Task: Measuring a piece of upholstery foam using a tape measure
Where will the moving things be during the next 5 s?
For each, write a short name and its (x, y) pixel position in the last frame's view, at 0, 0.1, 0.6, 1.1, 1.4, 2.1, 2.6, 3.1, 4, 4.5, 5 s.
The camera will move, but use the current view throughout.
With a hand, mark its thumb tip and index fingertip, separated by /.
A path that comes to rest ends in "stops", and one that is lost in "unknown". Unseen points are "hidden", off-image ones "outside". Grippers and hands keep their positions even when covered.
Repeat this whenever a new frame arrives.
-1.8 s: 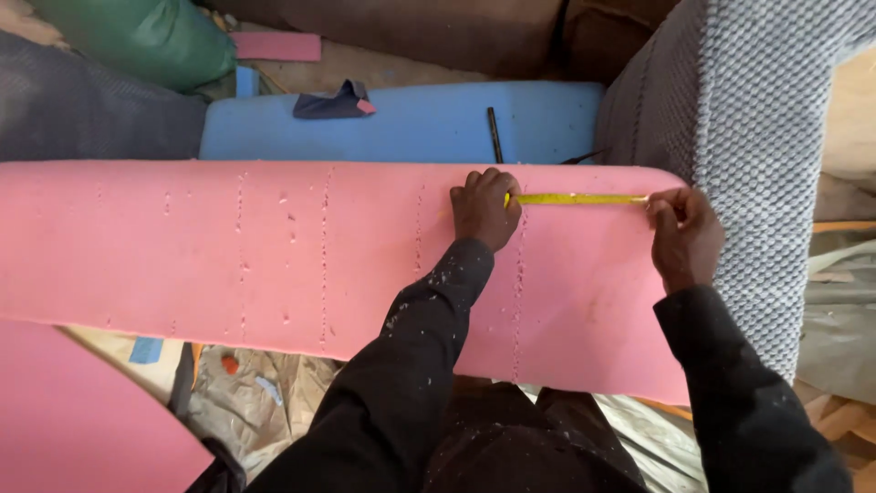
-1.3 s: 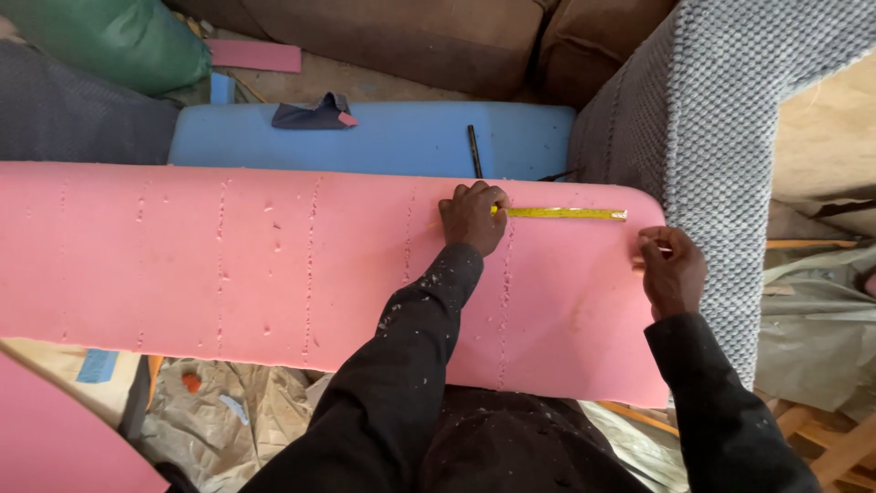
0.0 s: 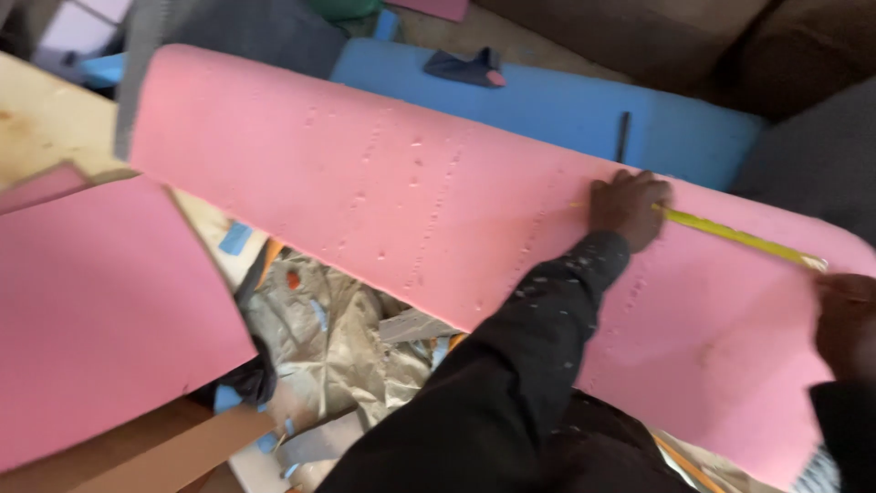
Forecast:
yellow tape measure: (728, 234) (705, 231) (697, 234) (670, 294) (670, 296) (661, 298) (664, 297) (650, 338) (619, 391) (617, 389) (623, 382)
left hand: (655, 212)/(654, 207) (649, 213)/(648, 209) (639, 216)/(640, 214) (614, 281)/(617, 277) (614, 281)/(616, 277) (611, 281)/(610, 277) (610, 281)/(611, 277) (596, 319)/(599, 319) (573, 374)/(576, 369) (573, 372)/(574, 366) (572, 368)/(575, 361)

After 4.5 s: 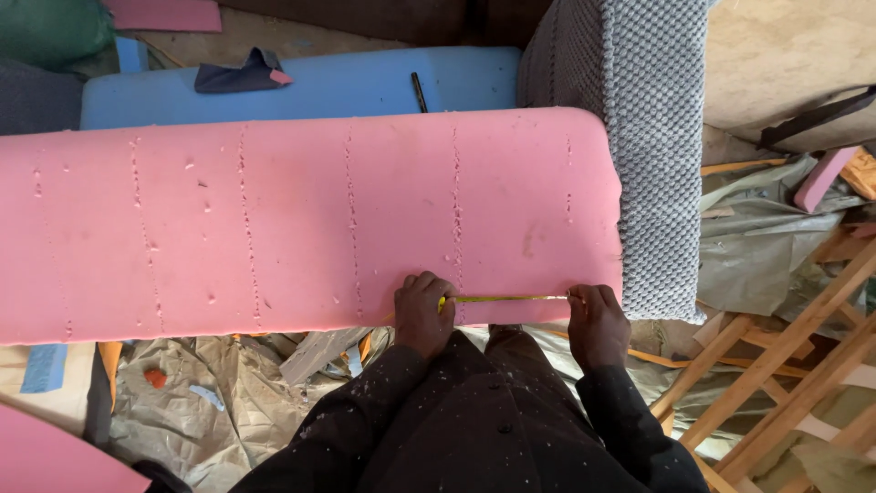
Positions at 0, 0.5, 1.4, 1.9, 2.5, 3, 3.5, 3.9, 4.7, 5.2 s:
yellow tape measure: (493, 299) (495, 290) (502, 243) (499, 252) (494, 253) (497, 244) (492, 228) (494, 235) stops
left hand: (453, 304)/(452, 298) (451, 301)/(452, 294) (455, 252)/(457, 246) (452, 258)/(453, 254) (449, 256)/(452, 254) (451, 255)/(453, 250) (447, 247)/(446, 241) (451, 249)/(452, 245) stops
right hand: (569, 299)/(572, 293) (575, 288)/(577, 286) (602, 268)/(603, 263) (590, 281)/(589, 275) (576, 259)/(579, 253) (576, 274)/(577, 272) (574, 216)/(577, 217) (581, 220)/(585, 220) (577, 247)/(577, 249) (579, 266)/(577, 265)

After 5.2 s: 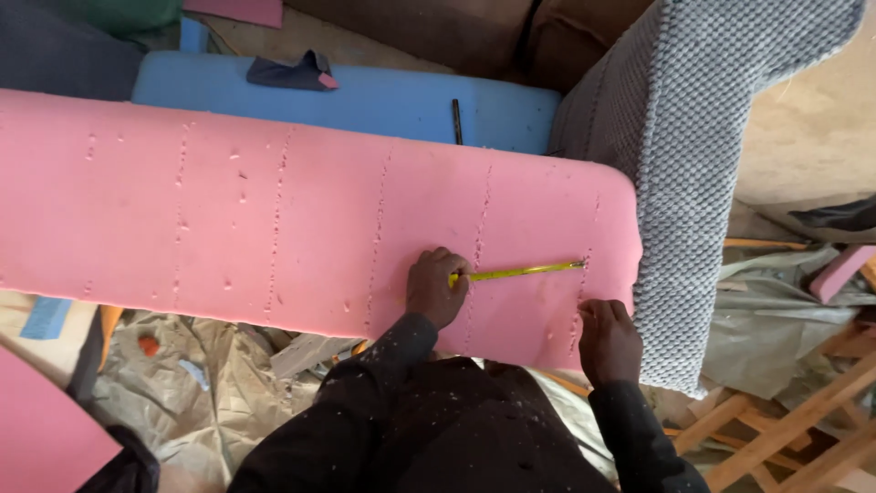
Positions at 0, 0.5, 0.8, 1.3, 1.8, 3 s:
yellow tape measure: (506, 273) (522, 198) (519, 195) (519, 196) (523, 187) (527, 161)
left hand: (462, 279)/(466, 277) (462, 189)/(472, 193) (463, 189)/(474, 192) (472, 191)/(473, 191) (474, 188)/(474, 186) (469, 148)/(485, 153)
right hand: (586, 317)/(583, 315) (595, 318)/(593, 317) (594, 312)/(592, 310) (605, 211)/(612, 210) (590, 264)/(592, 262) (594, 262)/(594, 258)

